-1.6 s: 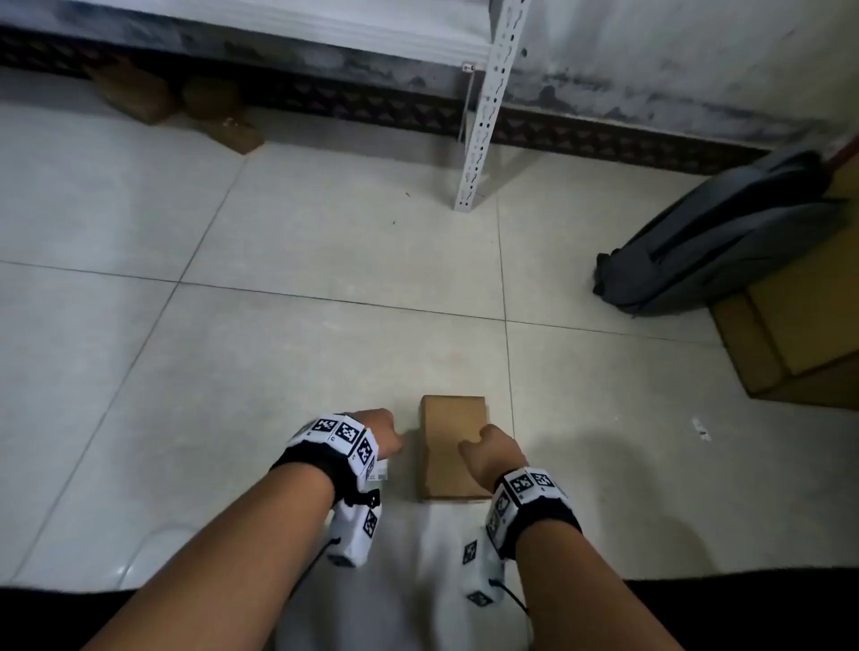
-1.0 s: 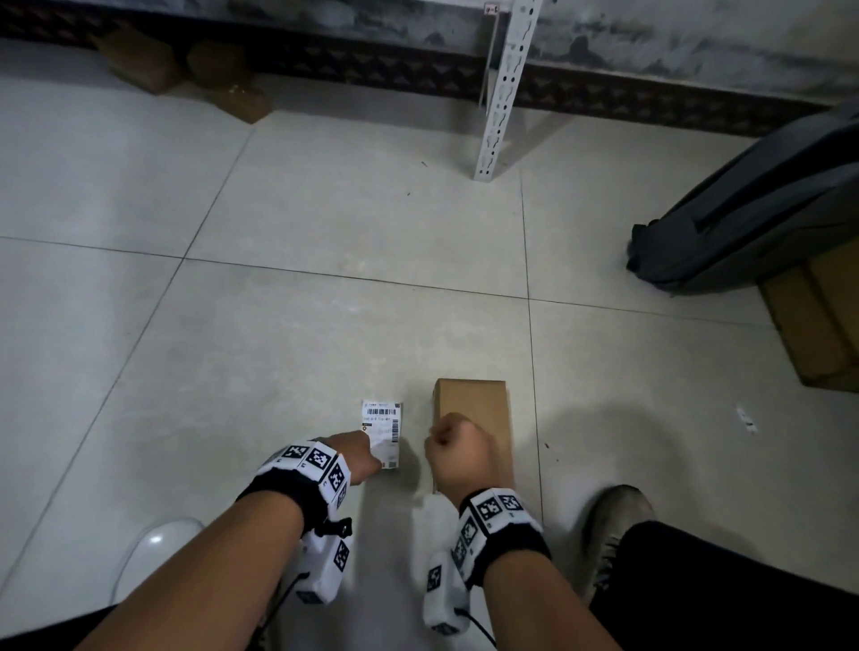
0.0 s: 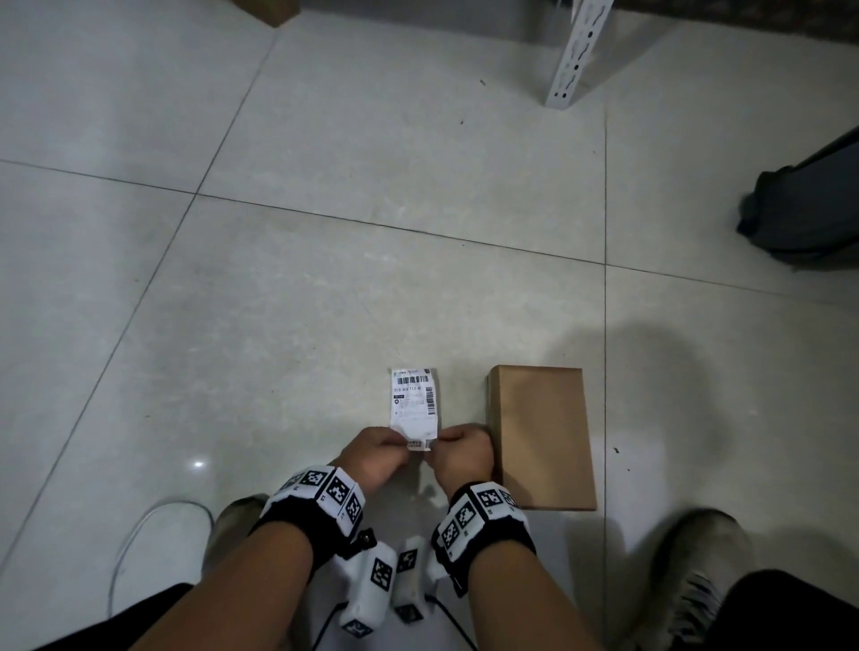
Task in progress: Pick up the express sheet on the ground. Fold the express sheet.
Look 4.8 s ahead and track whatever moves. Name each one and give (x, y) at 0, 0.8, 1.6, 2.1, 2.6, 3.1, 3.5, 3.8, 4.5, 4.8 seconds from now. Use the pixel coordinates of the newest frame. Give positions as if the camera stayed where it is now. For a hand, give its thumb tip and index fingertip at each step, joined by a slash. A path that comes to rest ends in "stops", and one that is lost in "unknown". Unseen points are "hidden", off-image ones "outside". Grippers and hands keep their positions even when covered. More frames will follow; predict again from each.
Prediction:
white printed express sheet: (413, 408) (526, 396) outside (666, 623) outside outside outside (610, 428) (655, 420) (675, 422)
left hand: (410, 460)/(420, 456) (491, 470)/(485, 437) (705, 516)/(685, 474) (674, 470)/(638, 435) (694, 485)/(661, 471) (693, 517)/(656, 501) (684, 534)/(649, 500) (645, 493)/(583, 326) (637, 439)/(630, 430) (616, 439)/(618, 454)
right hand: (431, 451)/(429, 443) (508, 363)/(505, 369) (795, 548)/(721, 503) (760, 446)/(705, 463) (769, 434)/(721, 467) (767, 491)/(759, 531) (757, 554)/(687, 535) (707, 470)/(687, 489) (686, 422)/(640, 446) (694, 447)/(653, 474)

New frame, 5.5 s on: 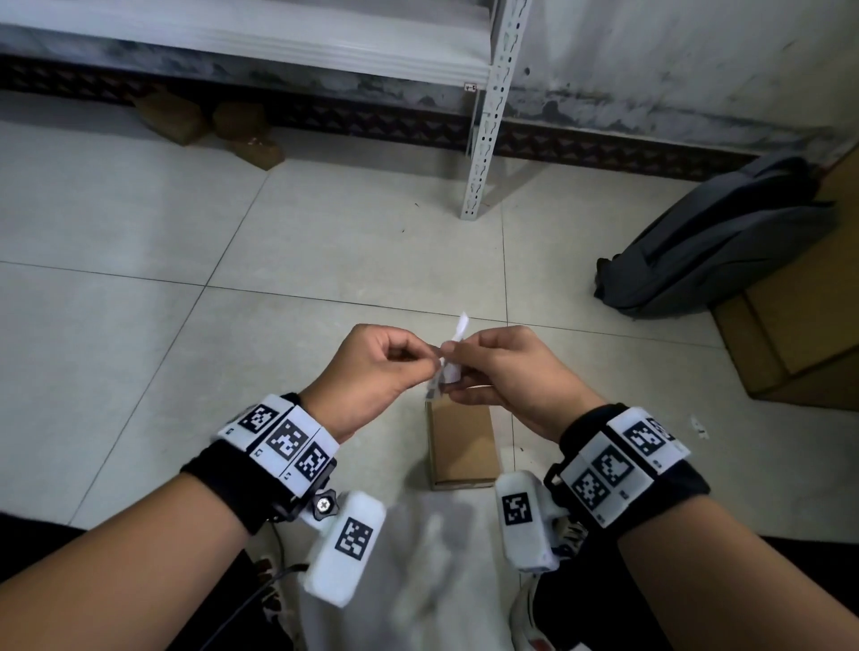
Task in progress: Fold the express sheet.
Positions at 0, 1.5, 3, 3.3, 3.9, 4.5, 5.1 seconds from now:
white printed express sheet: (450, 357) (434, 373) (430, 346) (420, 359) (423, 347) (425, 346) (412, 366)
left hand: (429, 364)/(435, 368) (426, 364)/(433, 372) (410, 339)/(438, 337) (396, 352)/(412, 354) (400, 343)/(416, 352) (429, 374)/(416, 376) (394, 389)/(383, 378)
right hand: (444, 348)/(446, 366) (449, 365)/(462, 376) (460, 346)/(445, 331) (455, 362)/(459, 369) (462, 350)/(451, 368) (438, 356)/(434, 362) (446, 370)/(434, 377)

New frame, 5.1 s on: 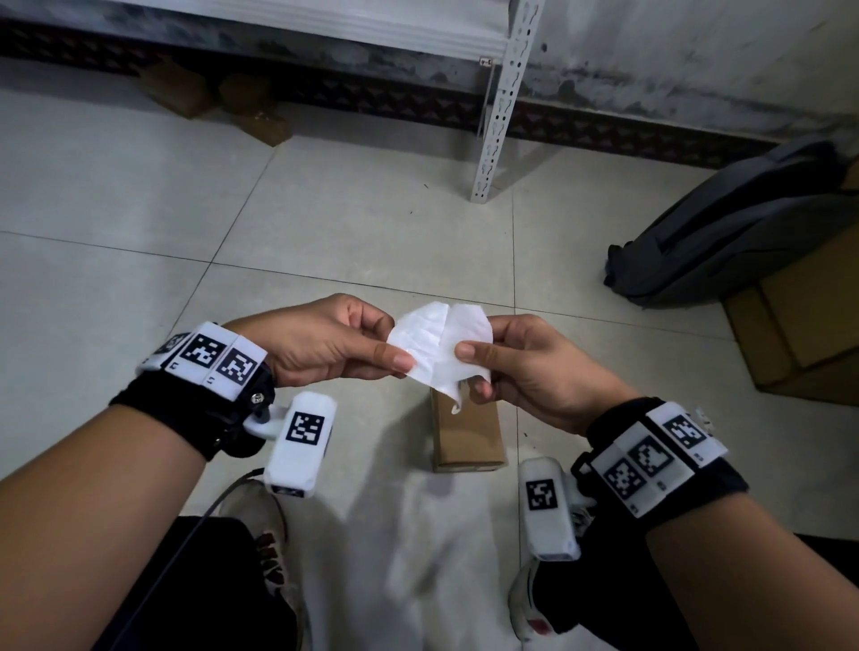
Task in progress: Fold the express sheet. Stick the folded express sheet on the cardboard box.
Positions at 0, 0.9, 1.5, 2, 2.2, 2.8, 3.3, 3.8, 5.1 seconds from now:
white printed express sheet: (423, 344) (404, 377) (404, 352) (404, 331) (396, 322) (374, 331) (357, 322) (339, 327) (370, 370)
translucent white backing paper: (467, 344) (454, 374) (461, 357) (467, 336) (467, 331) (468, 347) (469, 340) (469, 351) hidden
left hand: (405, 367)/(393, 355) (430, 334)/(430, 352) (405, 318)/(384, 324) (402, 290)/(379, 309) (396, 282)/(365, 304) (377, 284)/(342, 303) (347, 277)/(318, 299) (326, 277)/(298, 293) (364, 335)/(362, 317)
right hand: (458, 349)/(445, 356) (445, 366)/(449, 381) (471, 324)/(491, 374) (447, 356)/(445, 349) (456, 348)/(456, 348) (474, 364)/(495, 375) (481, 362)/(493, 369) (490, 374)/(509, 384) (384, 393)/(390, 350)

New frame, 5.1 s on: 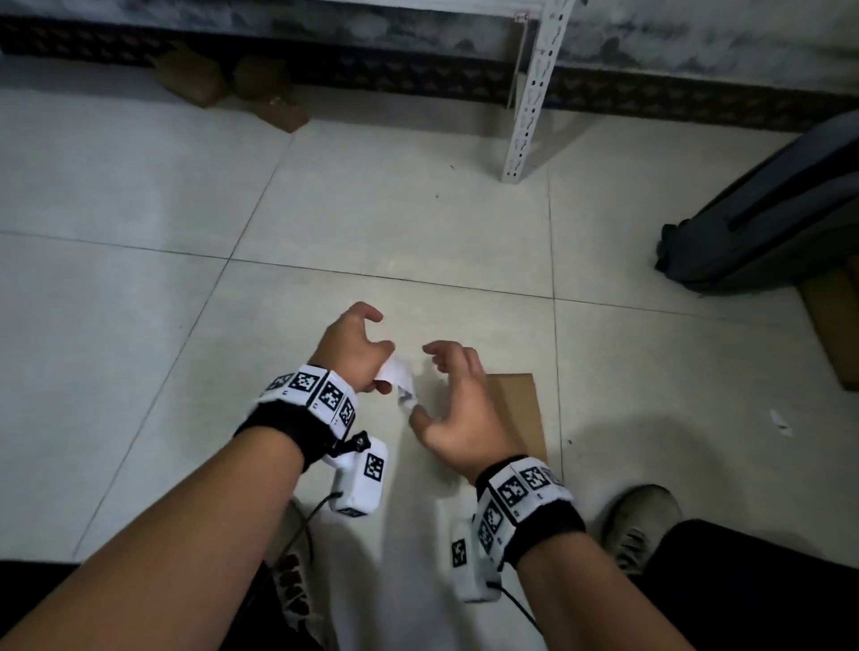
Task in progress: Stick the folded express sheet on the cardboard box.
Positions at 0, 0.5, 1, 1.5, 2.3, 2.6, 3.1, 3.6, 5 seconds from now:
white printed express sheet: (397, 380) (428, 396) (458, 396) (512, 412) (513, 408) (500, 408) (499, 411) (500, 414) (498, 422)
left hand: (390, 341)/(387, 320) (416, 384)/(418, 377) (408, 345)/(416, 343) (505, 442)/(507, 427) (519, 441)/(518, 440) (504, 446)/(507, 450) (497, 448)/(500, 449) (497, 452)/(496, 455) (507, 450)/(482, 397)
right hand: (415, 410)/(421, 359) (448, 411)/(438, 405) (474, 380)/(477, 388) (518, 386)/(515, 393) (517, 381)/(520, 388) (500, 380)/(507, 386) (488, 384)/(511, 387) (484, 385)/(508, 389) (499, 390)/(511, 392)

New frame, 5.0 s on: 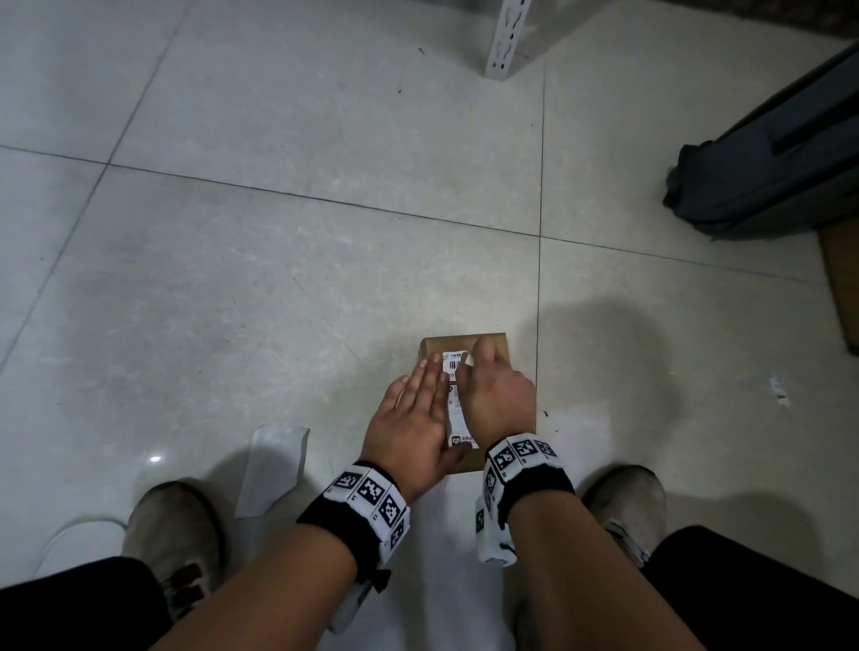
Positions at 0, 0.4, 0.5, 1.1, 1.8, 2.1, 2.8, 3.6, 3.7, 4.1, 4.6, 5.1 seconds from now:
white printed express sheet: (460, 400) (472, 396) (472, 396) (472, 399) (470, 410) (470, 412) (469, 413) (467, 419) (467, 419) (468, 417) (469, 418) (457, 361)
small brown cardboard box: (467, 403) (467, 403) (467, 403) (467, 403) (467, 403) (467, 403) (467, 403) (467, 403) (467, 403) (467, 403) (472, 425) (459, 363)
left hand: (469, 438)/(442, 368) (470, 439)/(447, 363) (472, 428)/(448, 361) (457, 416)/(457, 362) (456, 438)/(463, 344) (457, 440)/(462, 342) (453, 448)/(462, 345) (441, 452)/(458, 368) (442, 452)/(455, 376) (438, 450)/(450, 359) (438, 450)/(426, 358) (410, 381)/(415, 349)
right hand: (464, 359)/(479, 361) (512, 388)/(514, 380) (512, 386)/(513, 381) (467, 437)/(491, 359) (470, 425)/(483, 361) (476, 454)/(499, 368) (462, 461)/(482, 363) (458, 467)/(498, 373) (458, 467)/(500, 373) (464, 467)/(504, 372) (498, 451)/(520, 374) (486, 384)/(471, 366)

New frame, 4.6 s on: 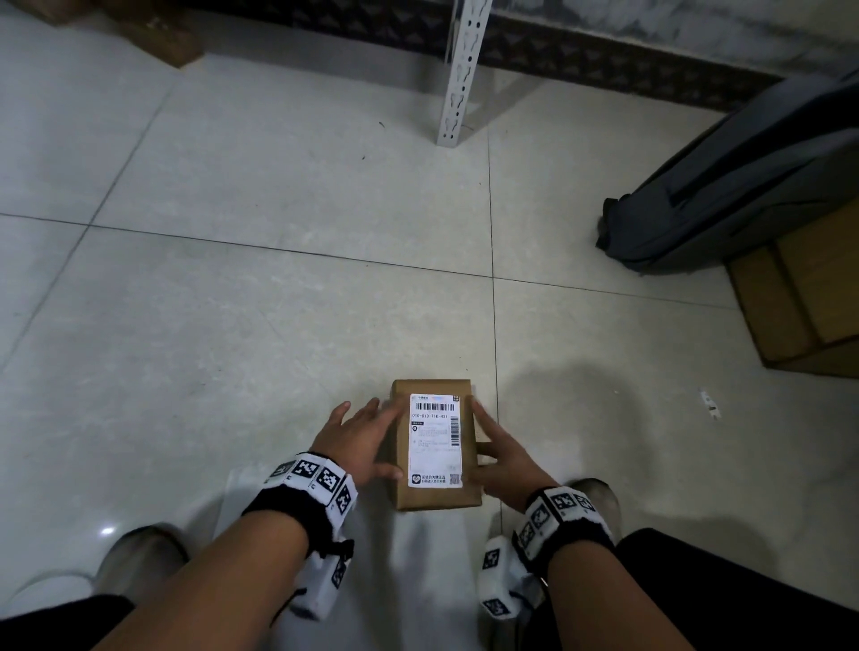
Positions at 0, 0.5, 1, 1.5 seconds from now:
white printed express sheet: (435, 440) (422, 389) (394, 382) (387, 402)
small brown cardboard box: (436, 444) (422, 389) (394, 384) (388, 403)
left hand: (407, 473)/(394, 388) (379, 410)/(383, 381) (353, 396)/(356, 382) (348, 386)/(353, 400)
right hand: (463, 470)/(479, 398) (449, 408)/(434, 392) (430, 386)/(421, 379) (429, 388)/(425, 396)

